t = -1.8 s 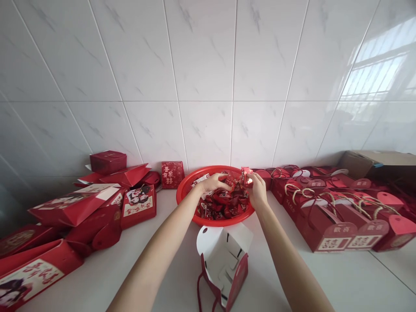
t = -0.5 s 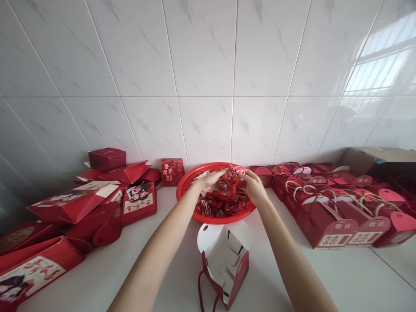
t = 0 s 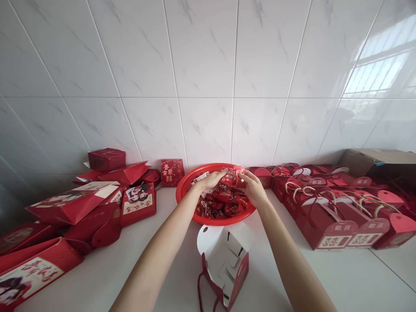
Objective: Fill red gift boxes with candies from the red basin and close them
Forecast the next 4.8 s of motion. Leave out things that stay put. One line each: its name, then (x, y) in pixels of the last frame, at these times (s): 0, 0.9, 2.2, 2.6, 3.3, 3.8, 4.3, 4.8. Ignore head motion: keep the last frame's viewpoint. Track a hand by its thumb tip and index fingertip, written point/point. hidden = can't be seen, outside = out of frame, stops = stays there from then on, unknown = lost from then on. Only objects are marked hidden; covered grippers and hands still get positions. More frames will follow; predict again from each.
handful of red wrapped candies: (237, 177) (238, 173) (248, 170) (253, 166) (239, 177) (222, 213) (221, 220) (220, 279)
left hand: (232, 171)/(232, 176) (212, 176)/(213, 182) (237, 192)/(241, 195) (242, 207)/(244, 207) (223, 217)/(223, 223) (206, 268)/(215, 235) (202, 278)/(210, 248) (202, 278)/(213, 242)
right hand: (238, 172)/(238, 173) (239, 175)/(239, 177) (248, 163)/(252, 168) (259, 159)/(260, 165) (240, 179)/(244, 185) (222, 225)/(234, 226) (221, 232)/(229, 237) (218, 234)/(209, 231)

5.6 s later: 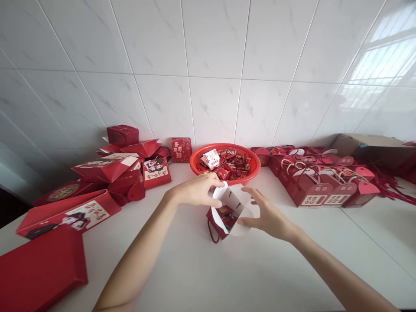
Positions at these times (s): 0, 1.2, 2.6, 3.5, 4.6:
left hand: (221, 206)/(227, 190) (216, 204)/(223, 192) (225, 210)/(224, 200) (226, 210)/(218, 207) (225, 206)/(229, 197)
right hand: (238, 220)/(239, 190) (236, 228)/(234, 210) (236, 210)/(230, 205) (237, 210)/(229, 205) (241, 206)/(242, 208)

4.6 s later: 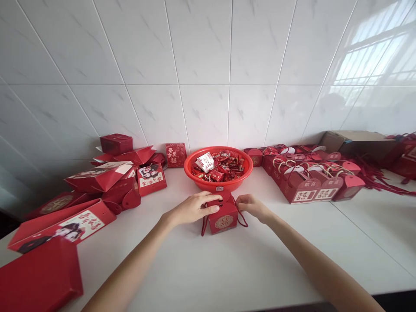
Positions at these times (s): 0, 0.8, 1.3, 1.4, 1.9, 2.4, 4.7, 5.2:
small red gift box with cord handles: (222, 214) (222, 214) (233, 216) (235, 215) (240, 214) (243, 214) hidden hidden
tall red gift box with oval window: (42, 277) (42, 277) (42, 277) (42, 277) (42, 277) (42, 277) (42, 277) (23, 304)
left hand: (219, 207)/(224, 198) (223, 183)/(223, 178) (244, 194)/(239, 172) (242, 209)/(231, 174) (240, 214)/(237, 206) (236, 216)/(231, 190) (225, 226)/(226, 231) (37, 282)/(50, 257)
right hand: (235, 206)/(237, 208) (232, 185)/(238, 188) (229, 189)/(242, 193) (232, 188)/(244, 192) (235, 196)/(238, 197) (241, 184)/(248, 187) unknown

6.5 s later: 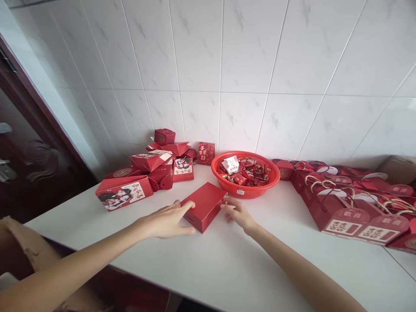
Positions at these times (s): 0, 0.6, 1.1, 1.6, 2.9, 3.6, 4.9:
tall red gift box with oval window: (203, 206) (197, 209) (215, 208) (223, 207) (229, 206) stops
left hand: (194, 230)/(194, 210) (183, 227)/(187, 212) (209, 192)/(220, 182) (229, 185)/(232, 182) (223, 195)/(224, 196) (217, 194)/(214, 197) unknown
right hand: (220, 205)/(221, 203) (221, 213)/(221, 208) (219, 222)/(211, 217) (233, 192)/(228, 192) (262, 163)/(259, 162) (243, 168)/(246, 165) (261, 155)/(259, 159)

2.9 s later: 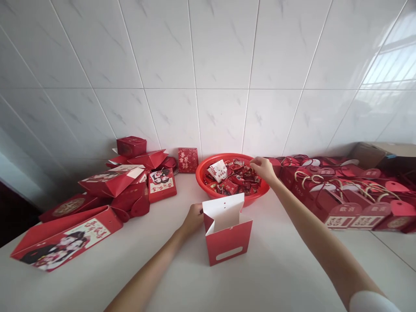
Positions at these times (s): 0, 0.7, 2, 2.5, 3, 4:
left hand: (215, 211)/(217, 211) (209, 211)/(205, 215) unknown
right hand: (252, 165)/(248, 165) (233, 172)/(235, 169) (252, 158)/(249, 163) (251, 159)/(249, 163) (252, 159)/(250, 163) (257, 162)/(257, 161)

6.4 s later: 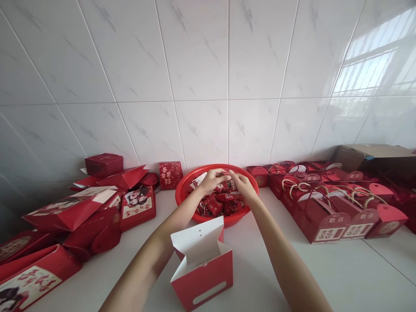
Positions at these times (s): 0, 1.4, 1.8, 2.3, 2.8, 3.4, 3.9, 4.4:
handful of red wrapped candies: (231, 177) (244, 175) stops
left hand: (233, 176)/(231, 177) (227, 217)/(230, 201) (227, 219)/(227, 202) (218, 217)/(224, 208) (214, 213)/(221, 208) (225, 183)/(223, 181) (218, 167)/(216, 168) unknown
right hand: (228, 170)/(232, 182) (238, 171)/(241, 174) (238, 170)/(241, 173) (238, 171)/(241, 174) (237, 172)/(238, 173) stops

